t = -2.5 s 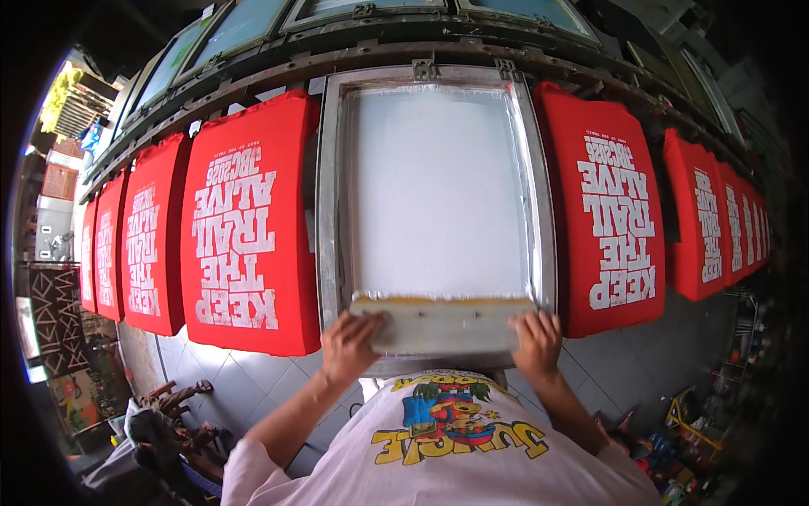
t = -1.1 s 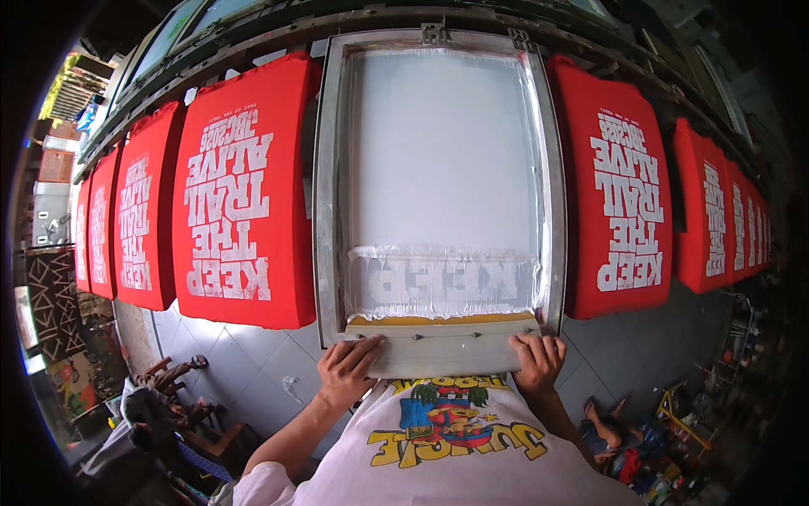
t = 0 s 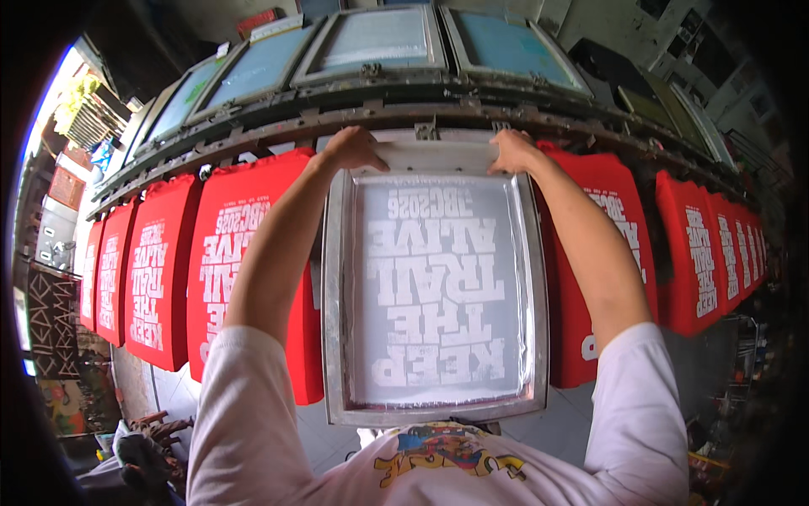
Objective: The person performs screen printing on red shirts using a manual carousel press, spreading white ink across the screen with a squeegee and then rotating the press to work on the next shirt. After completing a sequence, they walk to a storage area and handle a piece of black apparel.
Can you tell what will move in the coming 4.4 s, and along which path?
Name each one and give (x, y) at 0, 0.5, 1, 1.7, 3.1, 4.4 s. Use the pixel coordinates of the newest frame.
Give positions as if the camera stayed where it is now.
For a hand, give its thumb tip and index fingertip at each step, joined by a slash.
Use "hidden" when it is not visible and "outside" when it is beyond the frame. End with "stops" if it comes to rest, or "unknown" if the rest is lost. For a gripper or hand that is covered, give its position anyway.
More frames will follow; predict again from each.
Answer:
wide metal squeegee with yellow blade: (436, 157) (440, 410) (439, 399) (438, 178) (435, 407) (440, 400)
left hand: (384, 167)/(370, 146) (372, 426)/(382, 407) (375, 422)/(383, 401) (381, 185)/(380, 166) (362, 409)/(348, 391) (324, 374)/(329, 395)
right hand: (491, 162)/(495, 140) (519, 407)/(513, 400) (510, 401)/(504, 394) (501, 179)/(495, 168) (507, 418)/(516, 396) (552, 346)/(548, 344)

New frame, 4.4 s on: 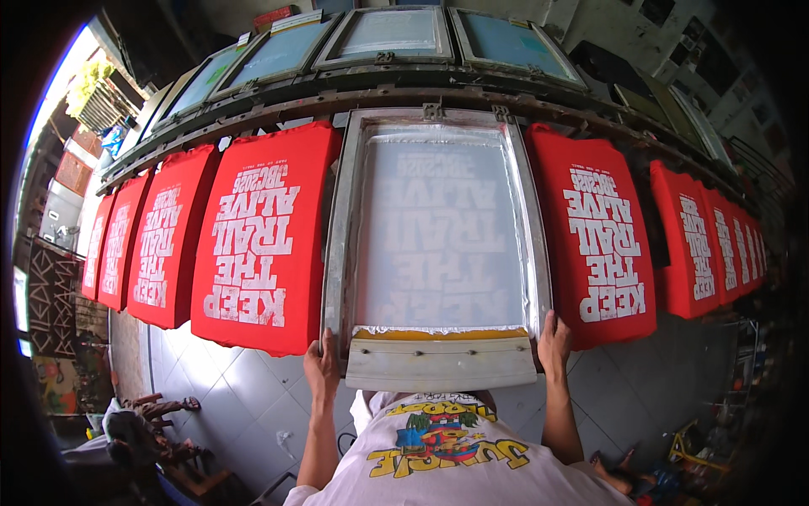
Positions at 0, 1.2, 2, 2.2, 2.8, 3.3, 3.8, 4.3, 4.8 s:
wide metal squeegee with yellow blade: (441, 361) (383, 449) (341, 477) (306, 469) (269, 414) (253, 355) (248, 345) (250, 346) (268, 349)
aluminium-framed printing screen: (439, 238) (307, 331) (254, 390) (235, 376) (263, 295) (272, 244) (276, 238) (278, 241) (295, 240)
left hand: (326, 330)/(329, 355) (262, 463)/(286, 459) (257, 498)/(272, 498) (226, 480)/(244, 480) (190, 375)/(199, 399) (186, 308)/(188, 334) (190, 299)/(190, 322) (197, 286)/(202, 291) (210, 220)/(211, 216)
right hand: (551, 309)/(547, 312) (438, 348)/(450, 345) (332, 399)/(358, 383) (307, 392)/(332, 381) (338, 353)/(365, 347) (342, 302)/(359, 311) (337, 294)/(356, 302) (335, 274)/(361, 275) (365, 230)/(376, 220)

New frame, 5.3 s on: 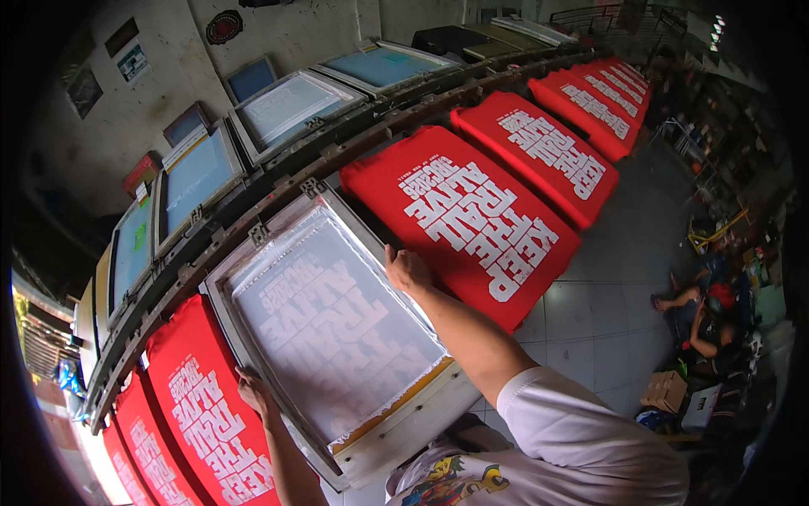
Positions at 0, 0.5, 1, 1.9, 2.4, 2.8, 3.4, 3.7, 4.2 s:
wide metal squeegee with yellow blade: (407, 423) (406, 423) (391, 435) (393, 432) (388, 434) (387, 436) (387, 432) (389, 433) (395, 428)
aluminium-framed printing screen: (331, 326) (331, 331) (318, 338) (319, 331) (316, 333) (313, 335) (313, 331) (311, 336) (327, 331)
left hand: (237, 364)/(257, 376) (235, 362)/(253, 381) (228, 364)/(242, 383) (229, 363)/(242, 381) (229, 363)/(243, 382) (229, 364)/(244, 381) (227, 370)/(238, 381) (222, 377)/(231, 377) (214, 386)/(227, 373)
right hand: (390, 248)/(399, 263) (388, 247)/(399, 266) (385, 244)/(392, 266) (386, 245)/(394, 269) (384, 246)/(390, 270) (382, 246)/(388, 262) stops

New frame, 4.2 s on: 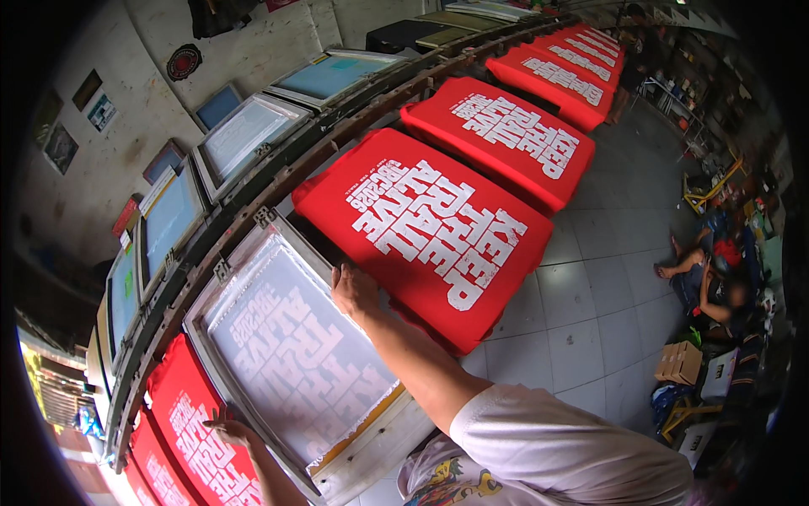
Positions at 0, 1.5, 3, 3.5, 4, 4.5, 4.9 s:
wide metal squeegee with yellow blade: (373, 448) (374, 443) (262, 334) (237, 284) (322, 398) (373, 447) (375, 447)
left hand: (200, 422)/(213, 408) outside/(309, 495) (238, 377)/(228, 369) (218, 320)/(207, 316) (296, 438)/(286, 424) (351, 488)/(335, 474) (354, 488)/(337, 475)
right hand: (329, 270)/(340, 277) (429, 430)/(410, 412) (304, 291)/(293, 285) (267, 256)/(260, 246) (368, 348)/(366, 351) (423, 398)/(419, 398) (426, 400)/(422, 400)

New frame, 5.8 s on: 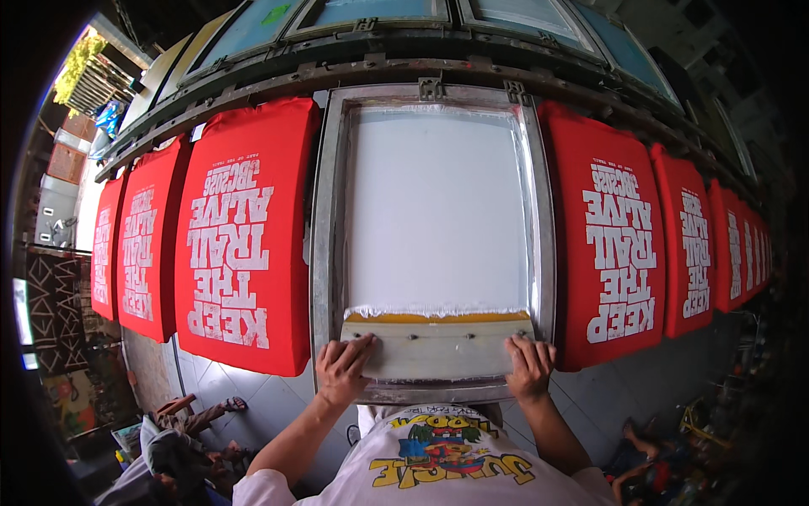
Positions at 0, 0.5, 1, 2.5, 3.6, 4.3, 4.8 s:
wide metal squeegee with yellow blade: (437, 348) (435, 144) (438, 114) (435, 285) (433, 399) (433, 251) (437, 104)
left hand: (365, 364)/(374, 340) (375, 147)/(373, 135) (386, 122)/(371, 104) (362, 303)/(371, 275) (365, 419)/(370, 394) (360, 264)/(371, 239) (373, 127)/(363, 105)
right hand: (515, 349)/(511, 339) (506, 149)/(504, 138) (499, 126)/(503, 109) (517, 288)/(511, 279) (513, 401)/(507, 392) (517, 259)/(506, 247) (506, 127)/(508, 106)

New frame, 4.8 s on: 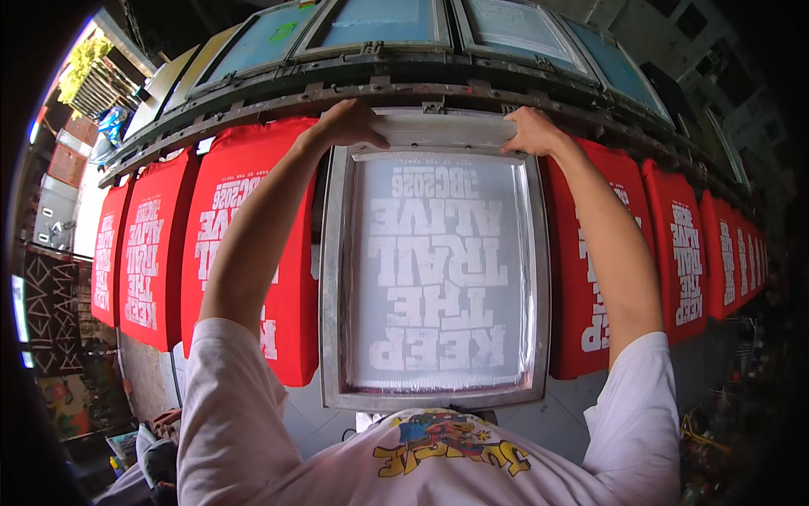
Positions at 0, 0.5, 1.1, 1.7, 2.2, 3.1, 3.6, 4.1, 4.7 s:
wide metal squeegee with yellow blade: (442, 132) (434, 400) (436, 395) (437, 398) (439, 397) (287, 441) (248, 433) (252, 396) (244, 378)
aluminium-framed printing screen: (436, 259) (436, 259) (436, 259) (437, 258) (438, 254) (249, 310) (232, 309) (271, 272) (270, 257)
left hand: (383, 152)/(373, 130) (366, 413)/(376, 393) (330, 386)/(322, 375) (317, 373)/(320, 397) (317, 344)/(319, 371) (182, 417)/(198, 414) (164, 393)/(181, 396) (172, 336)/(186, 355) (177, 320)/(179, 344)
right hand: (507, 154)/(509, 134) (511, 407)/(499, 395) (536, 387)/(550, 368) (557, 361)/(557, 360) (562, 327)/(559, 327) (337, 374)/(359, 365) (296, 386)/(320, 382) (332, 359)/(352, 360) (334, 340)/(349, 348)

